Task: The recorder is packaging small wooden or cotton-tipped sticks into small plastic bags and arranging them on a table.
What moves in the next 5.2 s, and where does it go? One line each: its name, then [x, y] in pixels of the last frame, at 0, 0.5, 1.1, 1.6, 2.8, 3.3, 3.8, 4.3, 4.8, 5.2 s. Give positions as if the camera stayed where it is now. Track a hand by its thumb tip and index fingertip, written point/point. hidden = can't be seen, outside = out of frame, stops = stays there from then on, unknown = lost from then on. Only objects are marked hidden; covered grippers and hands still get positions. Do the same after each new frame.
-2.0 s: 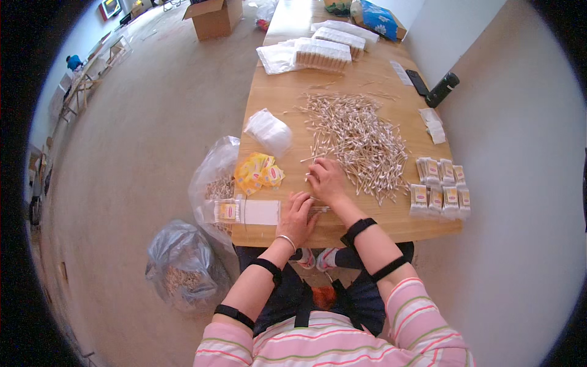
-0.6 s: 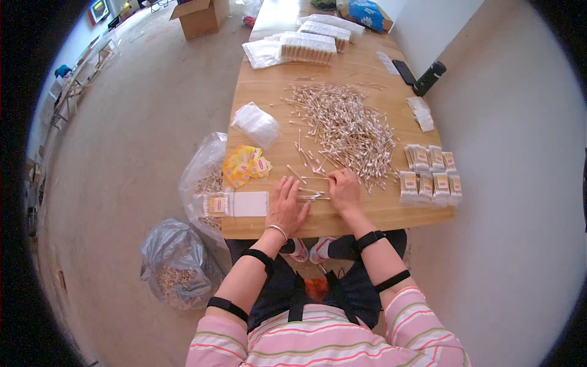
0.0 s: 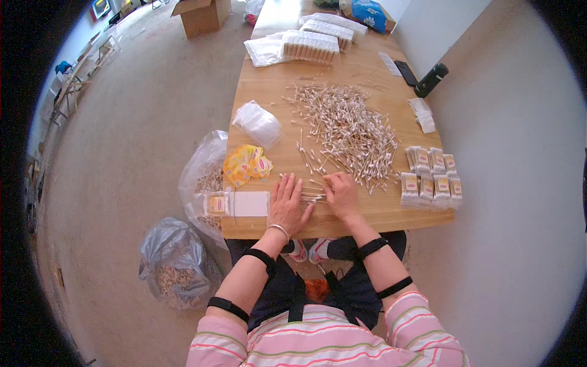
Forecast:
bunch of cotton swabs: [309, 195] [311, 195] [309, 197] [309, 197] [311, 199] [294, 198] [310, 198] [301, 197] [296, 202] [295, 203]
left hand: [311, 206]/[300, 178] [312, 204]/[295, 178] [311, 201]/[291, 176] [313, 202]/[294, 179] [311, 205]/[300, 182] [301, 202]/[284, 175] [308, 208]/[300, 182] [297, 202]/[296, 182] [279, 190]/[281, 175] [279, 188]/[280, 175]
right hand: [325, 187]/[324, 181] [329, 184]/[328, 178] [325, 185]/[325, 181] [326, 186]/[326, 182] [332, 168]/[334, 165] [290, 177]/[291, 174] [326, 191]/[324, 182] [310, 190]/[318, 171] [291, 224]/[302, 191] [292, 225]/[302, 193]

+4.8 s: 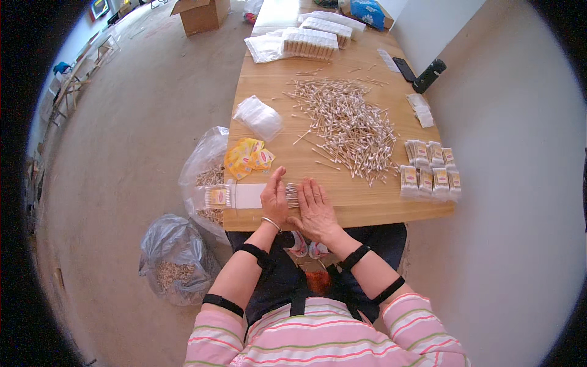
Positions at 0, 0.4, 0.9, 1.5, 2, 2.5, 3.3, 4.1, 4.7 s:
left hand: [279, 182]/[280, 168] [278, 181]/[279, 168] [278, 180]/[280, 167] [278, 179]/[279, 167] [271, 173]/[273, 162] [278, 177]/[278, 165] [270, 175]/[274, 163] [274, 174]/[279, 163] [288, 214]/[285, 196]
right hand: [290, 217]/[301, 184] [292, 218]/[302, 186] [298, 206]/[304, 176] [291, 223]/[300, 190] [309, 193]/[316, 167] [311, 179]/[316, 164] [304, 179]/[301, 167] [290, 201]/[300, 175] [285, 211]/[299, 175]

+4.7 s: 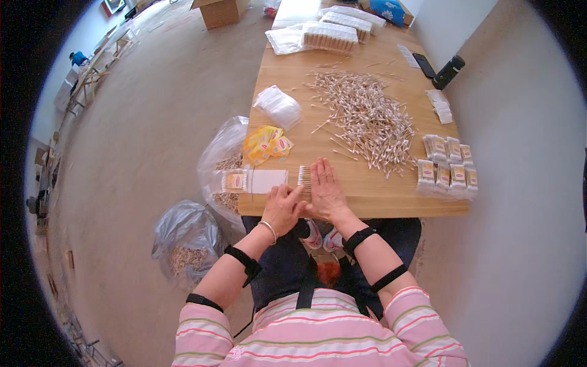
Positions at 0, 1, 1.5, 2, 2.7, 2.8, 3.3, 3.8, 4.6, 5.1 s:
left hand: [303, 202]/[301, 184] [313, 210]/[305, 182] [314, 205]/[303, 181] [314, 200]/[304, 178] [314, 195]/[302, 170] [313, 194]/[302, 172] [309, 189]/[301, 171] [301, 165]/[298, 162] [286, 170]/[292, 160] [286, 173]/[292, 163]
right hand: [301, 200]/[316, 164] [305, 194]/[315, 163] [307, 196]/[315, 164] [305, 197]/[314, 164] [307, 196]/[316, 163] [306, 196]/[315, 163] [306, 192]/[314, 163] [294, 205]/[313, 165] [302, 207]/[318, 173] [297, 206]/[313, 177]

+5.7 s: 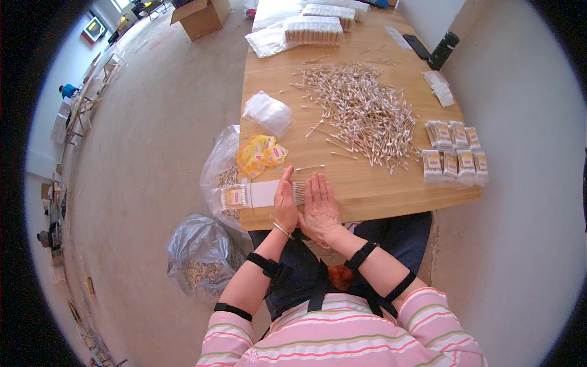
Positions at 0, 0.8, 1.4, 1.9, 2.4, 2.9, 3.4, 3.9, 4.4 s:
small clear bag of swabs with yellow label: [235, 196] [235, 196] [235, 196] [234, 197] [248, 195] [247, 196] [241, 196] [242, 195] [235, 196]
bunch of cotton swabs: [302, 193] [278, 191] [274, 193] [273, 192] [260, 194] [254, 194] [254, 194] [244, 194] hidden
left hand: [283, 180]/[290, 168] [259, 180]/[268, 169] [253, 182]/[262, 169] [238, 186]/[231, 172] [232, 183]/[235, 190] [231, 182]/[238, 191] [223, 182]/[236, 174] [225, 181]/[238, 172] [245, 181]/[234, 168]
right hand: [297, 211]/[311, 180] [275, 209]/[287, 178] [272, 211]/[281, 181] [268, 210]/[280, 179] [256, 211]/[266, 179] [247, 214]/[256, 181] [258, 191]/[262, 166] [241, 193]/[245, 171] [332, 153]/[337, 135]

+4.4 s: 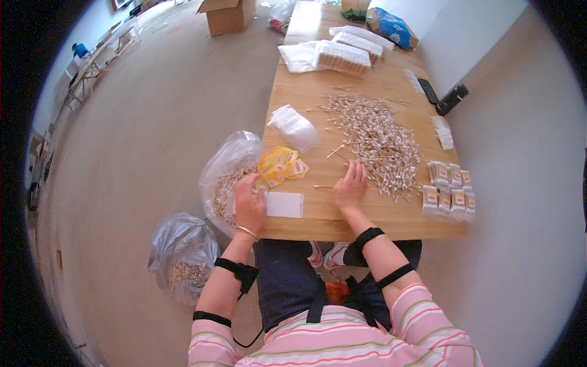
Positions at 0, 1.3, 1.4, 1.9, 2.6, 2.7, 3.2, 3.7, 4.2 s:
left hand: [258, 189]/[251, 174] [326, 208]/[329, 198] [327, 208]/[330, 199] [328, 209]/[329, 202] [328, 209]/[331, 198] [327, 209]/[330, 195] [328, 208]/[330, 190] [329, 208]/[331, 193] [329, 208]/[328, 186]
right hand: [343, 177]/[350, 161] [339, 174]/[337, 163] [340, 170]/[338, 157] [332, 191]/[329, 184] [362, 187]/[361, 184] [354, 191]/[352, 187] [354, 193]/[352, 187] [361, 194]/[360, 190] [348, 194]/[343, 192]

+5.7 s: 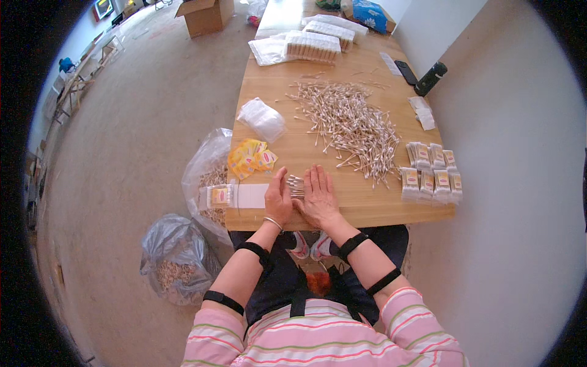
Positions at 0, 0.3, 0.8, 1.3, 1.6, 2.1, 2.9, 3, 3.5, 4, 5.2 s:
left hand: [285, 185]/[283, 169] [284, 184]/[283, 169] [282, 180]/[281, 167] [277, 176]/[280, 165] stops
right hand: [294, 201]/[309, 172] [294, 214]/[307, 182] [300, 199]/[315, 169] [290, 211]/[303, 179] [287, 207]/[303, 175] [316, 180]/[327, 162] [292, 201]/[300, 175] [290, 208]/[299, 179] [293, 208]/[303, 177] [296, 207]/[303, 179] [305, 207]/[307, 202]

